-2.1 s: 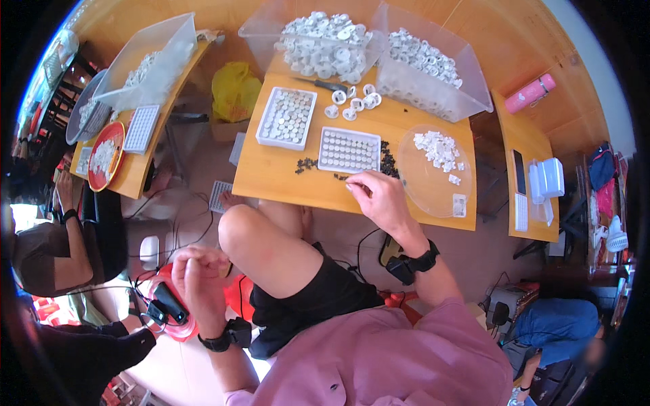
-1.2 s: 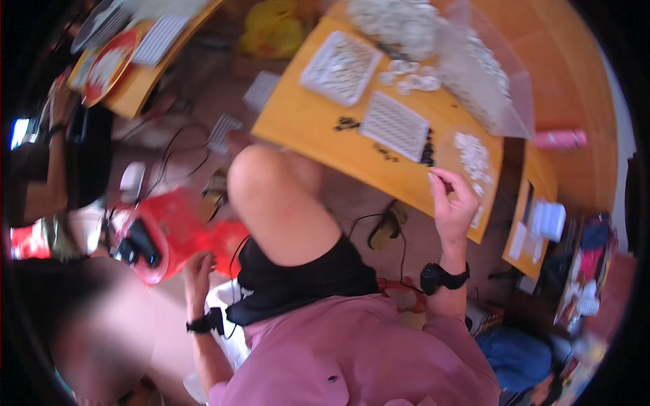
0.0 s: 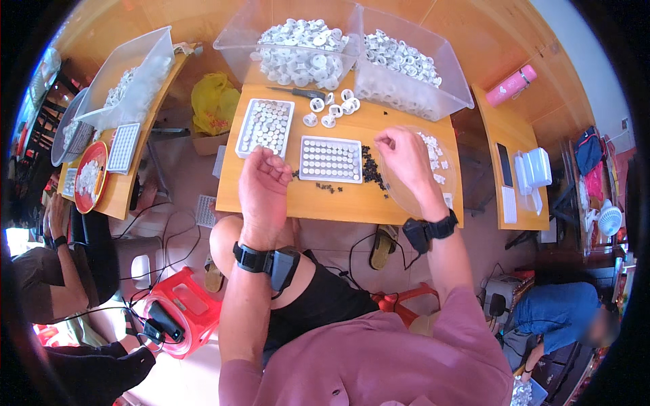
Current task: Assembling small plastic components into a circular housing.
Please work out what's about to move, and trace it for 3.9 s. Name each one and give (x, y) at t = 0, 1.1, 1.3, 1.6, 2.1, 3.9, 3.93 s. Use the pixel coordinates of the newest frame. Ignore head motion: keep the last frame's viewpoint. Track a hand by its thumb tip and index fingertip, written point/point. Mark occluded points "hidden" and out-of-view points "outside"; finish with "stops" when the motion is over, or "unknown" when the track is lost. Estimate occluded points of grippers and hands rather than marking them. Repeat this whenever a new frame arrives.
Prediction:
white circular plastic housing: (335, 111) (329, 153) (301, 143) (299, 145) (307, 149) (338, 172) (338, 172)
left hand: (254, 149)/(265, 153) (330, 164)/(328, 140) (291, 146)/(301, 132) (284, 145)/(296, 133) (294, 148)/(304, 136) (327, 168)/(340, 162) (328, 168)/(340, 162)
right hand: (383, 144)/(381, 140) (345, 154)/(334, 157) (360, 150)/(357, 150) (369, 173)/(370, 169) (364, 176)/(365, 174) (346, 173)/(347, 167) (346, 172)/(347, 167)

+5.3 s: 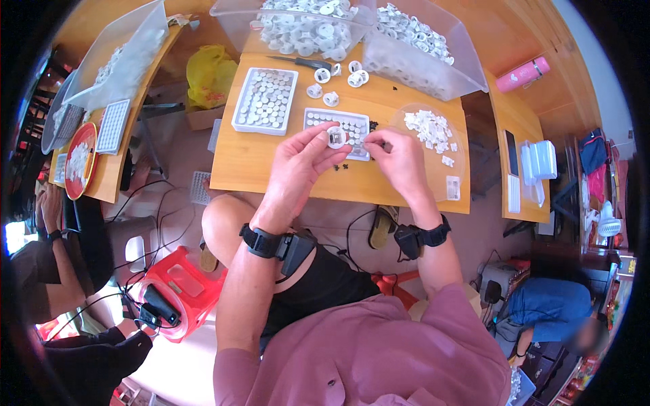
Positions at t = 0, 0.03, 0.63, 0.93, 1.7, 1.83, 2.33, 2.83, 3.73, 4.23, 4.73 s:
white circular plastic housing: (336, 137) (337, 138) (336, 135) (336, 135) (337, 141) (337, 142) (333, 139) (340, 141) (345, 140) (323, 130) (326, 131)
left hand: (323, 132)/(336, 126) (323, 133)/(336, 126) (324, 131)/(338, 125) (324, 131)/(338, 125) (328, 135)/(338, 129) (328, 135)/(339, 129) (325, 134)/(337, 129) (334, 138)/(344, 132) (341, 147)/(347, 128) (312, 128)/(323, 115) (314, 129)/(325, 116)
right hand: (370, 146)/(369, 143) (370, 145)/(369, 142) (347, 137)/(349, 132) (346, 138)/(348, 134) (346, 140)/(347, 137) (347, 139)/(348, 137) (343, 138)/(343, 134) (355, 137)/(352, 135) (363, 143)/(363, 137) (430, 129)/(431, 125) (437, 150)/(432, 143)

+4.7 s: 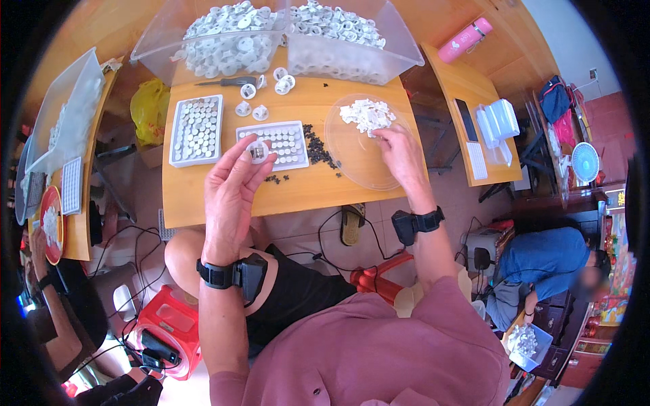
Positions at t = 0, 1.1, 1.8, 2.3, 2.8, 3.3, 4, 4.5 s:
white circular plastic housing: (258, 152) (258, 158) (277, 160) (277, 158) (278, 159) (276, 161) stops
small white plastic cover: (372, 133) (342, 143) (280, 157) (278, 156) (279, 156) (277, 158) hidden hidden
left hand: (245, 153)/(255, 137) (246, 160)/(254, 144) (264, 159)/(277, 145) (265, 157)/(278, 143) (266, 157)/(279, 144) (264, 160)/(278, 148) (272, 159)/(280, 149) (268, 159)/(274, 149)
right hand: (384, 141)/(378, 135) (347, 149)/(345, 140) (289, 157)/(287, 151) (286, 156)/(286, 150) (289, 155)/(287, 150) (285, 159)/(284, 155) (289, 158)/(286, 151) (282, 158)/(282, 152)

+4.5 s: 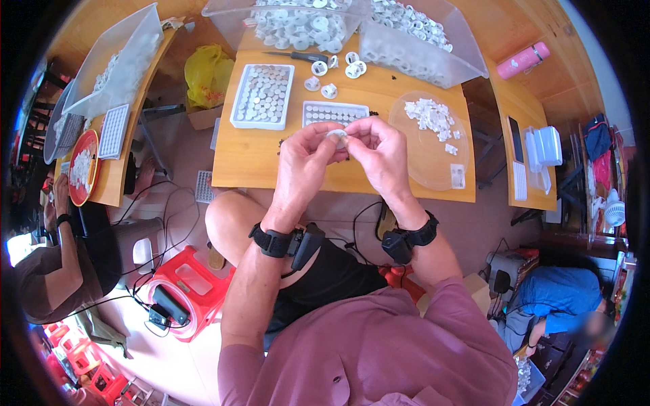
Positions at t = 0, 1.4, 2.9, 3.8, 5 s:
white circular plastic housing: (329, 91) (329, 91) (338, 93) (327, 116) (324, 124)
left hand: (334, 137)/(340, 128) (328, 138)/(322, 130) (314, 124)/(304, 106) (327, 121)/(329, 110) (318, 125)/(324, 112)
right hand: (347, 138)/(347, 133) (345, 144)/(347, 136) (346, 95)/(342, 90) (347, 120)/(340, 110) (366, 143)/(366, 139)

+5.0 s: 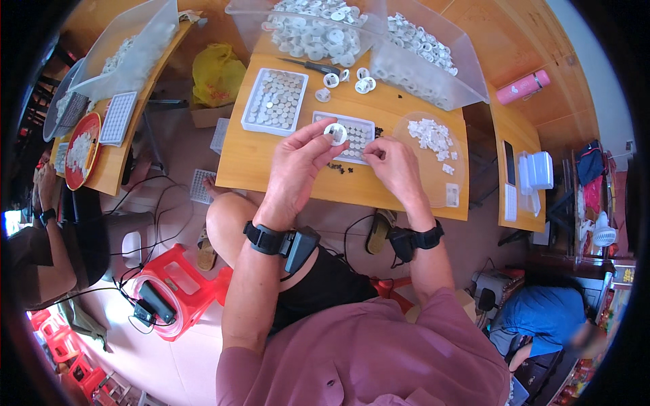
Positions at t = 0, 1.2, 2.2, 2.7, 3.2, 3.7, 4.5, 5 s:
white circular plastic housing: (335, 134) (343, 137) (334, 131) (342, 135) (340, 134) (341, 140) (320, 135) (326, 139)
right hand: (369, 156)/(369, 153) (354, 140)/(354, 137) (367, 155)/(368, 151) (358, 136)/(359, 130) (354, 139)/(355, 136) (353, 139)/(351, 136) (371, 164)/(370, 160) (424, 152)/(421, 145)

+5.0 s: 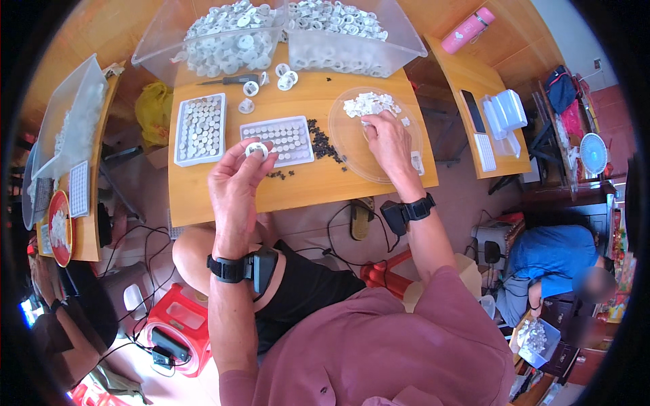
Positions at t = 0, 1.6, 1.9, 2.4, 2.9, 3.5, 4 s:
small white plastic cover: (365, 124) (270, 144) (268, 143) hidden hidden hidden hidden
left hand: (256, 153)/(256, 140) (253, 151)/(265, 136) (252, 149)/(262, 134) (265, 148)/(269, 136) (261, 151)/(266, 138) (261, 150)/(266, 134) (260, 151)/(253, 141)
right hand: (371, 128)/(367, 121) (277, 143)/(274, 138) (275, 143)/(273, 139) (280, 147)/(278, 140) (277, 149)/(276, 144) stops

